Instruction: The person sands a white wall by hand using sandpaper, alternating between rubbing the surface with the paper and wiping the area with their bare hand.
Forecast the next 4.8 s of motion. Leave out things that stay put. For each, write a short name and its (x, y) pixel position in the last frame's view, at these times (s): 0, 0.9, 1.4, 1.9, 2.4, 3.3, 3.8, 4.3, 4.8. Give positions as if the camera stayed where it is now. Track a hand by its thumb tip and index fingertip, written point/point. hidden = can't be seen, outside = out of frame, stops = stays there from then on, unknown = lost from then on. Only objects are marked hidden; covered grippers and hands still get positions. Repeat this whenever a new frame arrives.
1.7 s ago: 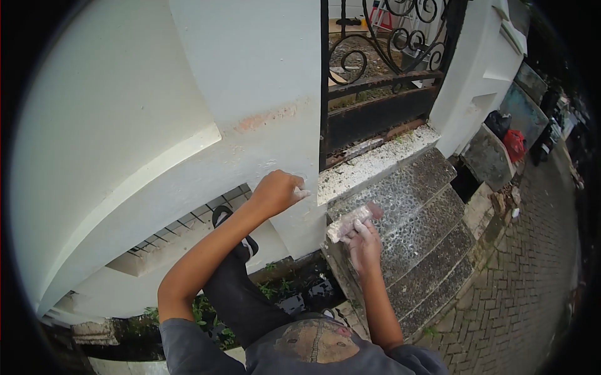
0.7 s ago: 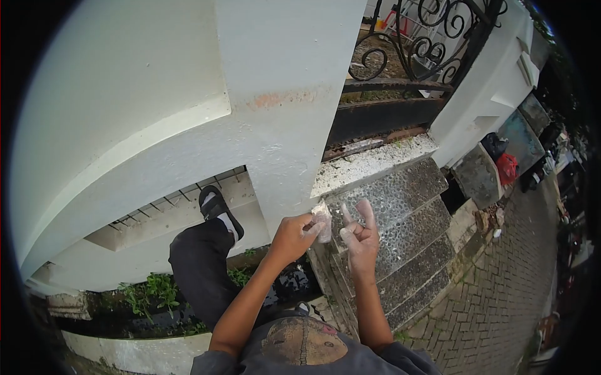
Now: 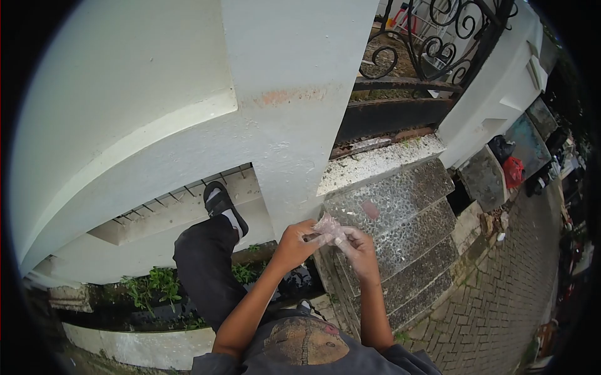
worn folded sheet of sandpaper: (329, 228) (308, 217) (301, 221) (312, 153) (326, 95) (252, 125) (301, 108) (271, 117) (238, 124)
left hand: (327, 238)/(329, 230) (304, 221)/(305, 220) (294, 227)/(284, 232) (251, 154)/(251, 131) (215, 105)/(220, 75) (219, 105)/(220, 78) (221, 103)/(222, 83) (218, 114)/(222, 92) (213, 117)/(218, 98)
right hand: (334, 244)/(333, 226) (336, 235)/(351, 205) (310, 224)/(306, 217) (312, 157)/(311, 149) (317, 106)/(320, 90) (257, 134)/(255, 121) (269, 121)/(268, 109) (268, 125)/(264, 115) (234, 136)/(229, 126)

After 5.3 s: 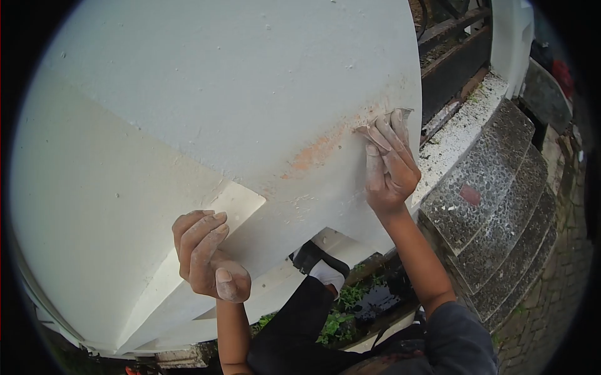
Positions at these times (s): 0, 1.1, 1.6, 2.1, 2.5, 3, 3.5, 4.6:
worn folded sheet of sandpaper: (383, 126) (295, 212) (399, 99) (331, 161) (394, 94) (279, 197) (345, 151) (306, 200)
left hand: (218, 271)/(218, 227) (231, 253)/(229, 216) (238, 248)/(233, 213) (236, 245)/(231, 212) (227, 246)/(226, 213) (217, 252)/(221, 218) (223, 247)/(223, 216) (220, 247)/(221, 217)
right hand: (367, 146)/(362, 129) (304, 225)/(293, 220) (363, 142)/(355, 125) (337, 176)/(326, 164) (344, 145)/(332, 133) (317, 184)/(303, 169) (311, 199)/(297, 189) (325, 203)/(314, 190)

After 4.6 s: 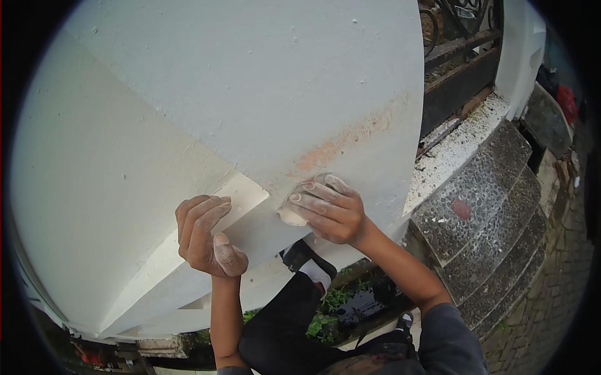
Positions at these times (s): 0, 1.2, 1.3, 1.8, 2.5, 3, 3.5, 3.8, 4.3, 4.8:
worn folded sheet of sandpaper: (306, 199) (265, 220) (312, 185) (289, 201) (285, 205) (393, 129) (310, 195) (343, 167) (404, 133) (449, 313)
left hand: (225, 234)/(227, 206) (209, 250)/(217, 216) (205, 252)/(215, 220) (218, 259)/(219, 223) (221, 243)/(225, 216) (271, 236)/(258, 208) (290, 224)/(283, 186) (290, 225)/(286, 186) (283, 235)/(285, 200) (390, 173)/(413, 134)
right hand: (323, 203)/(314, 190) (268, 238)/(252, 229) (326, 190)/(319, 172) (287, 220)/(275, 208) (305, 202)/(299, 189) (374, 154)/(375, 137) (322, 207)/(315, 197) (336, 191)/(332, 176) (398, 152)/(394, 142) (456, 307)/(452, 311)

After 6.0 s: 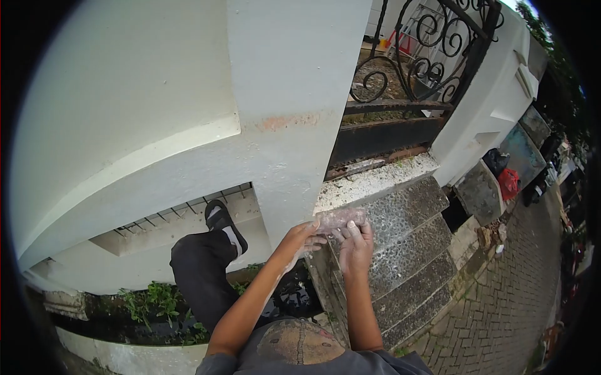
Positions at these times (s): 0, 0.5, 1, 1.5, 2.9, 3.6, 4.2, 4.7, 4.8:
worn folded sheet of sandpaper: (340, 221) (315, 245) (309, 226) (293, 203) (316, 156) (332, 123) (333, 120) (339, 117) (329, 119)
left hand: (315, 220)/(325, 230) (312, 241)/(309, 237) (303, 224)/(298, 216) (290, 198)/(287, 190) (221, 136)/(223, 124) (224, 140)/(228, 130) (232, 133)/(242, 112) (240, 133)/(251, 111) (242, 134)/(253, 111)
right hand: (352, 223)/(353, 219) (319, 245)/(314, 237) (313, 228)/(311, 222) (298, 204)/(293, 192) (316, 154)/(318, 144) (325, 134)/(330, 121) (320, 130)/(329, 118) (328, 128)/(333, 117) (316, 130)/(322, 118)

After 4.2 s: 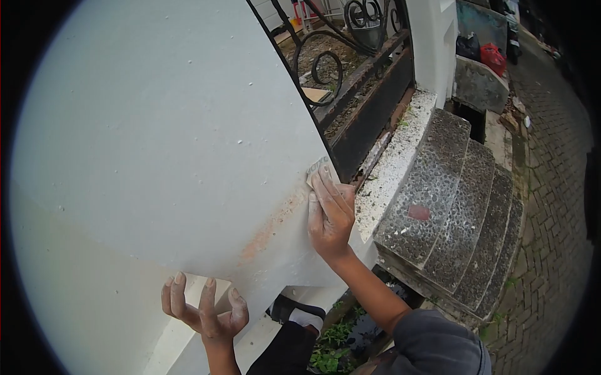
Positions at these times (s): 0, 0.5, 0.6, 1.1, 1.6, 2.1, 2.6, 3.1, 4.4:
worn folded sheet of sandpaper: (319, 172) (325, 162) (313, 175) (321, 165) (317, 220) (332, 188) (291, 219) (315, 178) (313, 183)
left hand: (220, 295)/(206, 280) (229, 285)/(214, 265) (231, 282)/(216, 261) (250, 282)/(247, 262) (248, 285)/(247, 265) (250, 288)/(248, 268) (253, 287)/(249, 266) (252, 281)/(248, 259) (255, 277)/(251, 263)
right hand: (314, 196)/(314, 177) (321, 187)/(317, 169) (309, 201)/(305, 182) (320, 185)/(317, 167) (327, 239)/(320, 229) (328, 198)/(330, 199) (292, 216)/(286, 204) (308, 192)/(306, 173) (314, 187)/(311, 167)

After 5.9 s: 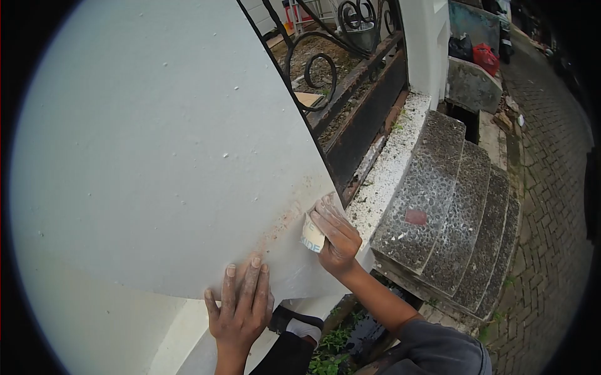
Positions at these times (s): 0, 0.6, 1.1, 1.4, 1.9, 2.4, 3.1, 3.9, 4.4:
worn folded sheet of sandpaper: (316, 228) (309, 231) (314, 183) (326, 187) (298, 239) (295, 251) (329, 234) (401, 296) hidden
right hand: (317, 219)/(312, 201) (314, 226)/(305, 209) (309, 200)/(301, 181) (320, 192)/(316, 173) (298, 234)/(292, 223) (295, 246)/(287, 237) (330, 232)/(321, 222) (401, 297)/(400, 295) (468, 316)/(470, 314)

